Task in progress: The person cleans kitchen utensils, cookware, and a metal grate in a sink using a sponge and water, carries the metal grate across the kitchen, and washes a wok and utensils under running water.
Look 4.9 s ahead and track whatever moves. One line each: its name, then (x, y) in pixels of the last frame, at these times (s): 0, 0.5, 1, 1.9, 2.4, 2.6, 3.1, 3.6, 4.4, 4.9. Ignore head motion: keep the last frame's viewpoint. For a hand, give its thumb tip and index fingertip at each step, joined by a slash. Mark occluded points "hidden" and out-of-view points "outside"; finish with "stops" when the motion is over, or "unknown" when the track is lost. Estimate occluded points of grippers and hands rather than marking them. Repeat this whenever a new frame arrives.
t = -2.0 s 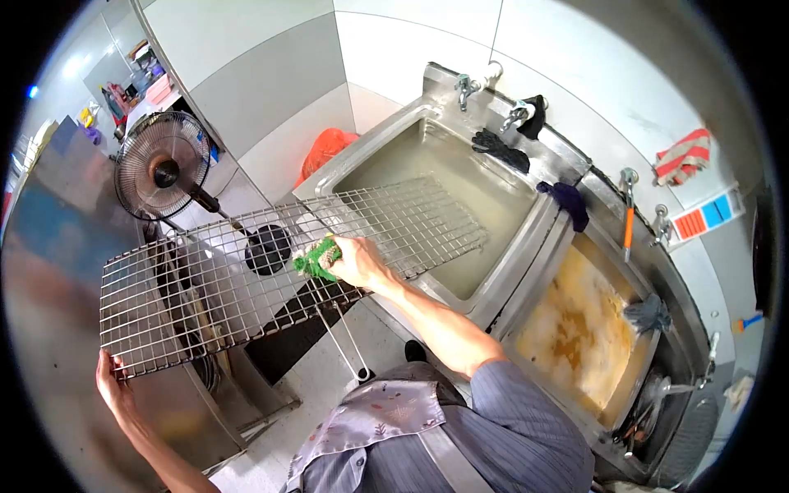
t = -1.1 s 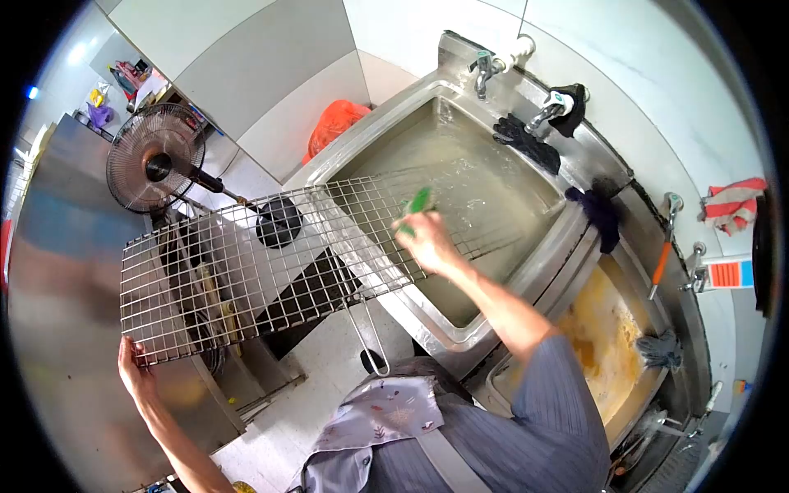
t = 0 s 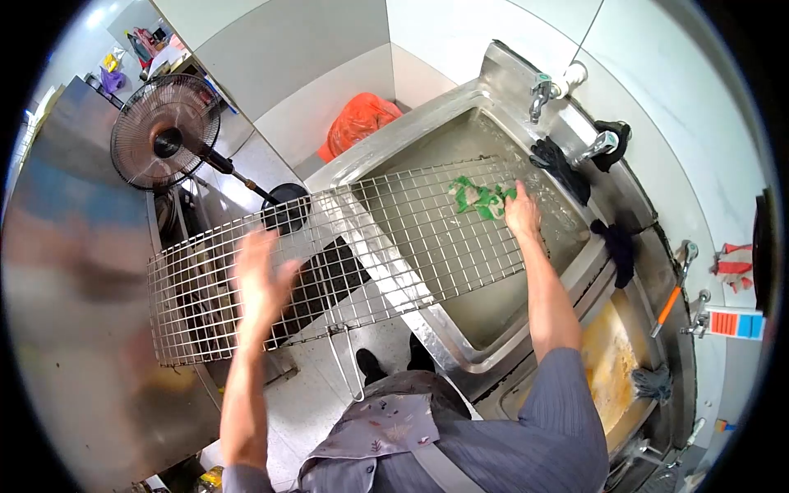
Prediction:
rectangular metal wire grate: (330, 259) (364, 241) (358, 246) (377, 247) (385, 240) (384, 238) (386, 239) (383, 238) (379, 251) (376, 251)
green scouring pad: (481, 198) (481, 198) (481, 198) (481, 198) (481, 198) (481, 198) (481, 198) (535, 164) (557, 192) (436, 260)
left hand: (291, 264)/(275, 233) (414, 233)/(403, 204) (422, 248)/(404, 214) (426, 256)/(405, 222) (425, 257)/(403, 219) (425, 257)/(403, 220) (425, 256)/(404, 220) (422, 258)/(399, 223) (426, 253)/(404, 221) (425, 254)/(405, 221)
right hand: (507, 198)/(521, 181) (426, 230)/(429, 207) (539, 185)/(539, 176) (519, 188)/(510, 168) (513, 181)/(502, 174) (512, 179)/(505, 182) (509, 176)/(503, 172) (529, 171)/(515, 178) (542, 191)/(545, 178) (430, 290)/(429, 278)

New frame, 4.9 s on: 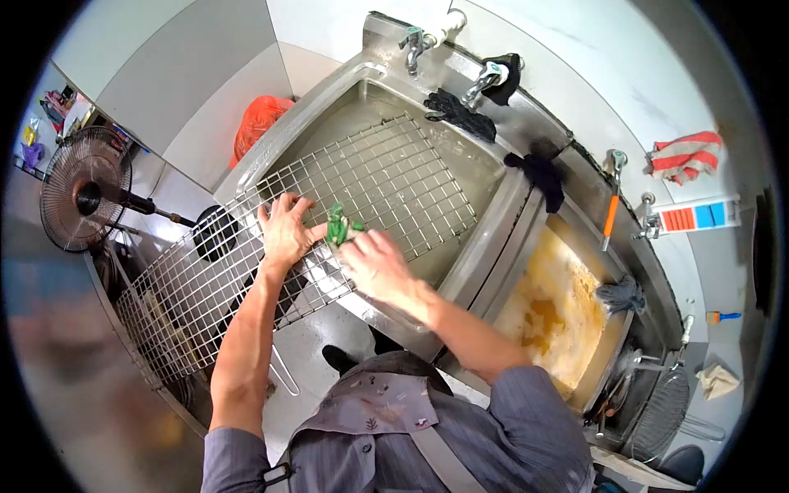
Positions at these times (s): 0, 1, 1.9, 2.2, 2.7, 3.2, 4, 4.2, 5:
rectangular metal wire grate: (290, 240) (271, 255) (249, 323) (246, 341) (236, 438) outside outside outside outside
green scouring pad: (340, 228) (452, 230) (452, 230) (452, 230) hidden hidden hidden hidden hidden
left hand: (336, 229)/(310, 204) (333, 230)/(308, 205) (227, 387)/(219, 382) (319, 442)/(317, 442) (308, 445)/(309, 443) (344, 490)/(348, 488) outside outside outside
right hand: (350, 263)/(345, 251) (439, 183)/(440, 185) (261, 266)/(271, 269) (251, 308)/(260, 317) (238, 424)/(244, 417) outside outside outside outside

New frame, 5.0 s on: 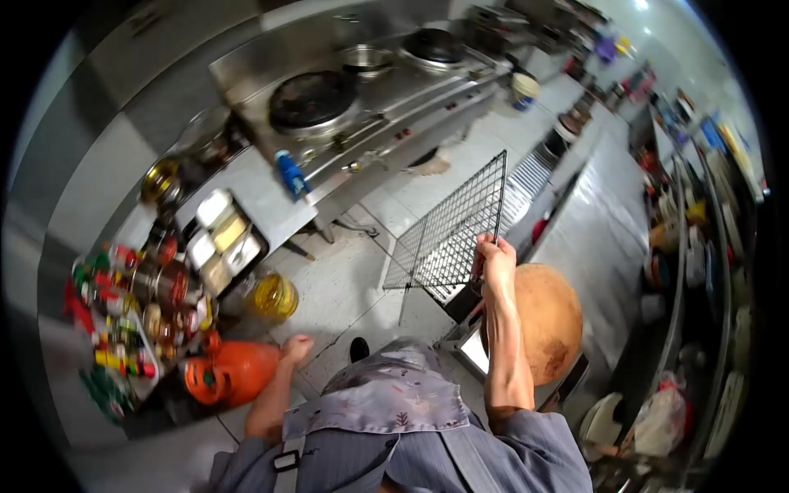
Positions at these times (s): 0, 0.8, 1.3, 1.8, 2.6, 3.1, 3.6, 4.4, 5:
rectangular metal wire grate: (450, 234) (538, 144) (564, 109) (587, 98) (611, 95) (619, 108) (624, 113) (635, 102) (636, 95)
left hand: (311, 344)/(312, 347) (405, 177)/(401, 180) (474, 128)/(470, 131) (528, 104)/(525, 106) (548, 95)/(546, 96) (611, 101)/(609, 110) (624, 110)/(625, 118) (632, 97)/(633, 104) (633, 90)/(634, 97)
right hand: (480, 242)/(477, 240) (547, 138)/(547, 135) (574, 100)/(574, 99) (595, 90)/(594, 90) (618, 86)/(618, 88) (624, 87)/(624, 89) (640, 99)/(638, 100) (646, 96)/(645, 97) (646, 91)/(645, 91)

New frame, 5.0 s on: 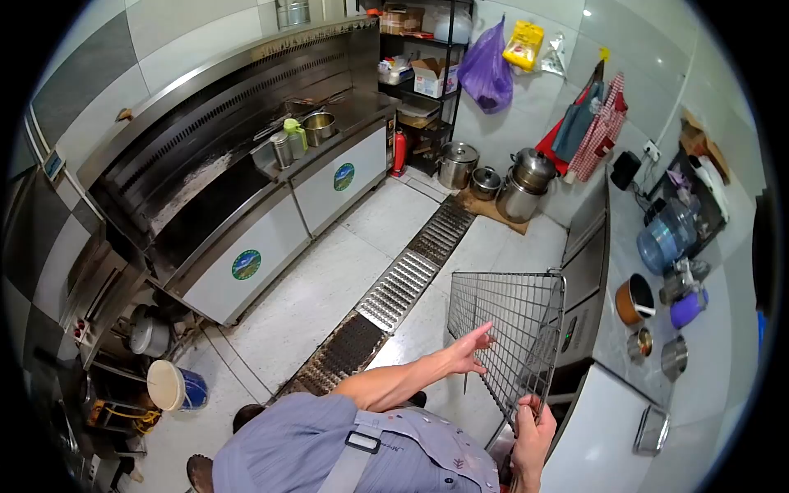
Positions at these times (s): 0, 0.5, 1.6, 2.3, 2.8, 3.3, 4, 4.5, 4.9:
rectangular metal wire grate: (505, 330) (564, 247) (586, 181) (585, 186) hidden hidden hidden hidden hidden
left hand: (488, 322)/(496, 341) (550, 237)/(546, 257) (517, 205)/(513, 210) (531, 208)/(526, 213) (496, 268)/(496, 274) (496, 368)/(498, 366) (461, 446)/(465, 444) outside outside
right hand: (523, 407)/(521, 404) (595, 242)/(592, 242) (607, 172)/(606, 174) (616, 178)/(622, 176) (525, 201)/(515, 198) (481, 296)/(468, 305) (333, 475)/(326, 480) outside outside

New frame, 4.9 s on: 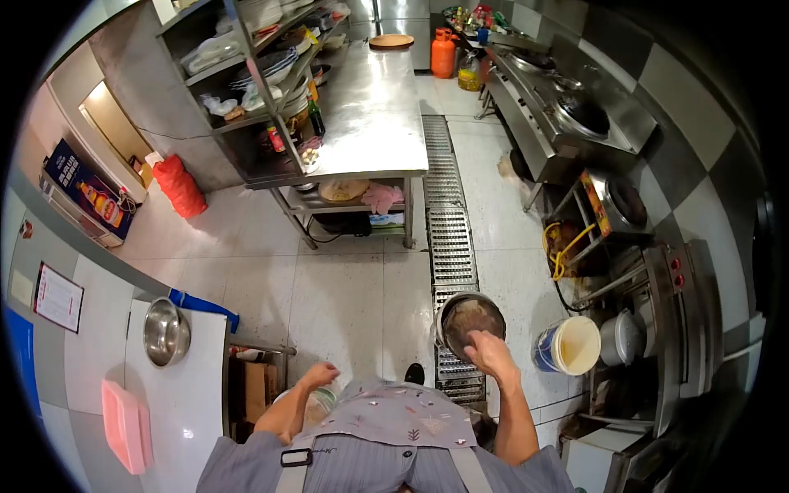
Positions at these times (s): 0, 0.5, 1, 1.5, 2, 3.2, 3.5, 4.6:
left hand: (339, 374)/(337, 375) (374, 256)/(369, 260) (488, 142)/(487, 148) (470, 96)/(469, 101) (477, 50)/(474, 52) (418, 21)/(415, 23) (406, 16)/(403, 18) (316, 22)/(313, 24)
right hand: (468, 349)/(472, 338) (458, 204)/(458, 200) (492, 131)/(491, 132) (497, 84)/(495, 82) (488, 43)/(488, 39) (423, 19)/(419, 17) (410, 15)/(407, 14) (320, 27)/(317, 29)

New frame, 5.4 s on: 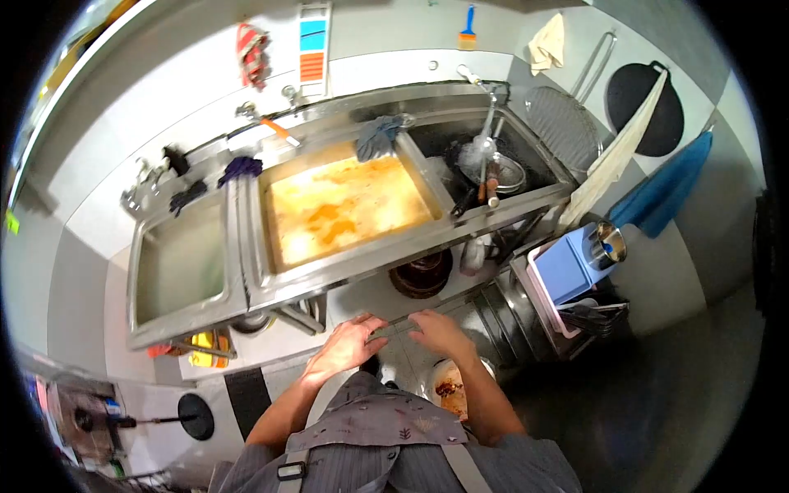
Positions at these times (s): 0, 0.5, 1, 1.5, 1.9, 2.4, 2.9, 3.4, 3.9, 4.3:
bamboo wok brush: (492, 187) (492, 187) (486, 160) (501, 146) (484, 159) (484, 154) (485, 158) (486, 151) (510, 156) (479, 158)
metal ladle with wooden handle: (483, 173) (483, 173) (483, 173) (465, 145) (471, 168) (465, 174) (469, 178) (470, 171) (466, 174) (461, 202)
left hand: (384, 343)/(384, 323) (447, 232)/(450, 213) (472, 203)/(467, 190) (464, 164)/(460, 151) (474, 179)/(468, 169) (472, 164)/(456, 162) (481, 176)/(466, 172) (479, 167)/(475, 171) (469, 177)/(461, 176) (482, 168)/(484, 182)
right hand: (413, 333)/(412, 316) (507, 204)/(511, 197) (472, 171)/(480, 177) (501, 167)/(509, 159) (481, 183)/(488, 178) (492, 179)/(495, 179) (484, 185)/(488, 183) (505, 170)/(510, 167) (518, 174)/(524, 178) (479, 176)/(484, 178)

